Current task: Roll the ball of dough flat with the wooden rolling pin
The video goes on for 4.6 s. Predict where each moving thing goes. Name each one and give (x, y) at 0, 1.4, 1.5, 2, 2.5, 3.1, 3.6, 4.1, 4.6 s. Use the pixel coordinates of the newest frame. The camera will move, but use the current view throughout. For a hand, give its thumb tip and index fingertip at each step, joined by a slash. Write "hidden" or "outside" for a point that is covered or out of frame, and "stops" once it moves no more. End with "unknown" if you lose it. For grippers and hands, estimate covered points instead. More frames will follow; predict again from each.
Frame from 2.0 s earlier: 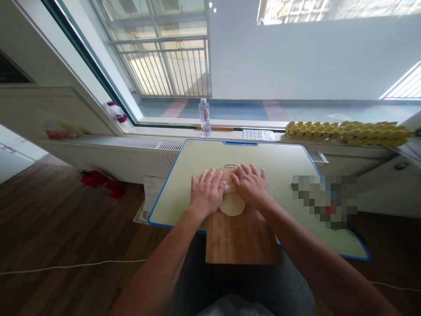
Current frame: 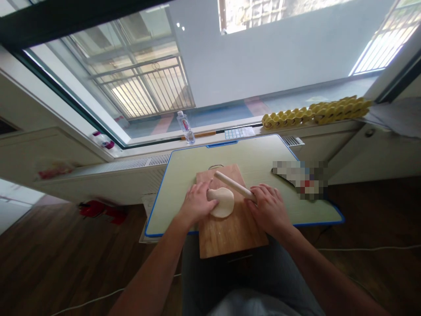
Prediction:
wooden rolling pin: (236, 186) (223, 197) (223, 196) (225, 188) (223, 194) (227, 199) (223, 190) (226, 193) (227, 191)
left hand: (216, 200)/(212, 180) (206, 186)/(208, 182) (213, 186)/(213, 181) (213, 173)/(212, 170) (214, 184)/(214, 178) (215, 198)/(213, 188) (213, 185)/(212, 177) (216, 185)/(214, 172) (220, 182)/(219, 169)
right hand: (249, 199)/(249, 196) (240, 198)/(235, 192) (238, 198)/(235, 187) (233, 178)/(235, 172) (237, 188)/(240, 176) (240, 199)/(240, 183) (234, 184)/(238, 175) (234, 180)/(236, 173) (239, 181)/(238, 171)

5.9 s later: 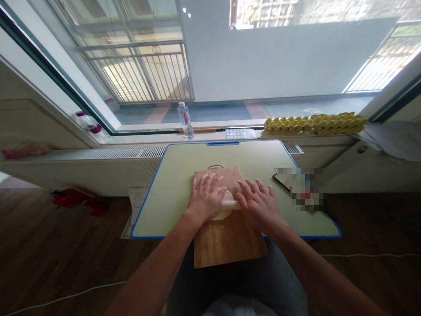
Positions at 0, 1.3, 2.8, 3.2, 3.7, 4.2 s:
wooden rolling pin: (226, 205) (225, 197) (226, 193) (226, 199) (228, 203) (227, 192)
left hand: (223, 189)/(220, 178) (222, 176)/(220, 169) (222, 173)/(220, 167) (223, 183)/(225, 174) (224, 187)/(225, 178) (222, 171)/(221, 167)
right hand: (239, 194)/(239, 182) (237, 181)/(237, 170) (236, 180)/(238, 169) (237, 187)/(238, 174) (239, 190)/(239, 177) (237, 176)/(239, 165)

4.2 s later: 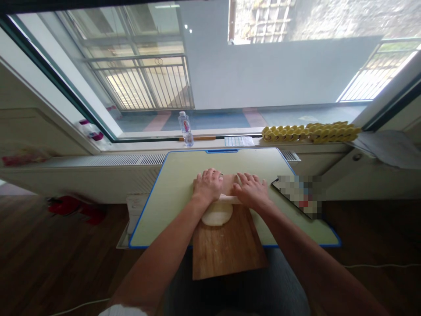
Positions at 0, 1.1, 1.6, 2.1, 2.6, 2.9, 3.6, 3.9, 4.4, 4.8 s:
wooden rolling pin: (226, 199) (227, 205) (226, 197) (229, 211) (228, 207) (227, 200) (230, 210) (227, 200) (231, 208) (232, 210)
left hand: (221, 178)/(220, 175) (224, 191)/(222, 183) (220, 179)/(219, 174) (224, 200)/(223, 190) (224, 195)/(223, 186) (222, 184)/(221, 177) (225, 200)/(224, 190) (222, 185)/(220, 177) (225, 198)/(223, 188) (227, 202)/(225, 192)
right hand: (236, 184)/(238, 173) (236, 192)/(237, 181) (233, 179)/(236, 171) (238, 200)/(237, 189) (237, 196)/(237, 188) (235, 186)/(235, 178) (239, 202)/(238, 194) (235, 185)/(235, 176) (239, 198)/(239, 187) (241, 203)/(241, 192)

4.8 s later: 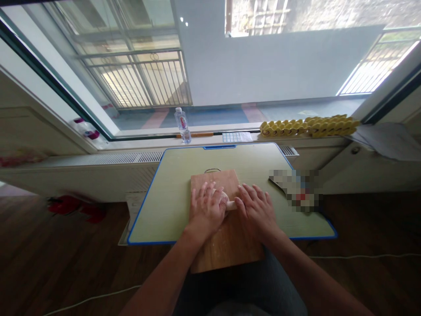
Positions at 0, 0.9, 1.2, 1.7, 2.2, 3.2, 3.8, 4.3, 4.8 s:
wooden rolling pin: (230, 205) (228, 202) (232, 213) (230, 206) (229, 204) (223, 208) (218, 205) (217, 205) (219, 211)
left hand: (224, 198)/(222, 188) (224, 191)/(221, 181) (228, 210)/(226, 195) (227, 199)/(224, 187) (226, 193)/(223, 182) (211, 191)/(208, 182) (209, 185)/(204, 175) (209, 184)/(206, 175) (211, 192)/(210, 181)
right hand: (238, 199)/(238, 187) (236, 194)/(238, 184) (241, 215)/(242, 198) (238, 202)/(240, 189) (236, 198)/(238, 186) (234, 211)/(229, 204) (228, 190)/(231, 177) (229, 190)/(230, 175) (231, 197)/(232, 183)

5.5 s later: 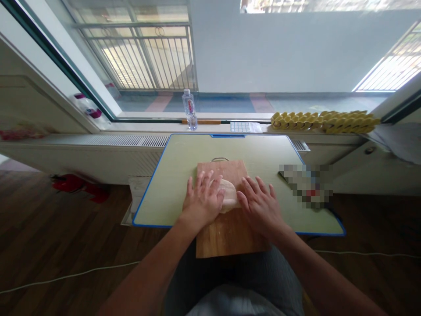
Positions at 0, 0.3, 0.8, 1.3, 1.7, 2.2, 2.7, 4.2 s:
wooden rolling pin: (228, 204) (227, 199) (226, 195) (229, 202) (232, 209) (230, 202) (228, 196) (228, 197)
left hand: (223, 191)/(221, 176) (222, 185)/(220, 172) (222, 181)/(220, 169) (225, 189)/(224, 174) (227, 200)/(226, 185) (226, 191)/(223, 177) (224, 180)/(221, 168) (224, 182)/(222, 170)
right hand: (241, 192)/(241, 179) (239, 185)/(239, 171) (230, 174)/(236, 161) (238, 186)/(240, 171) (241, 196)/(241, 181) (238, 190)/(240, 174) (234, 180)/(239, 165) (236, 182)/(240, 168)

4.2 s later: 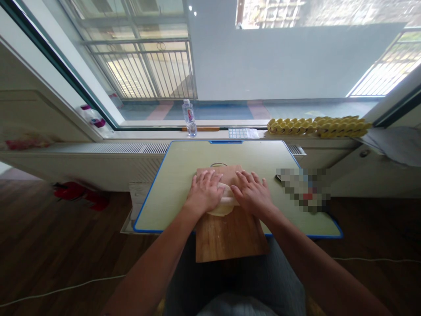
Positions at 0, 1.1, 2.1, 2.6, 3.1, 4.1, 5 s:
wooden rolling pin: (227, 201) (227, 196) (227, 197) (228, 198) (228, 201) (229, 212) (231, 222)
left hand: (223, 186)/(221, 175) (221, 171)/(218, 167) (221, 175)/(219, 170) (222, 178)/(220, 172) (222, 184)/(220, 176) (222, 203)/(221, 192) (224, 224)/(225, 209)
right hand: (234, 186)/(238, 172) (234, 175)/(238, 165) (234, 178)/(237, 167) (235, 181)/(237, 169) (235, 186)/(237, 172) (238, 202)/(238, 189) (239, 224)/(241, 205)

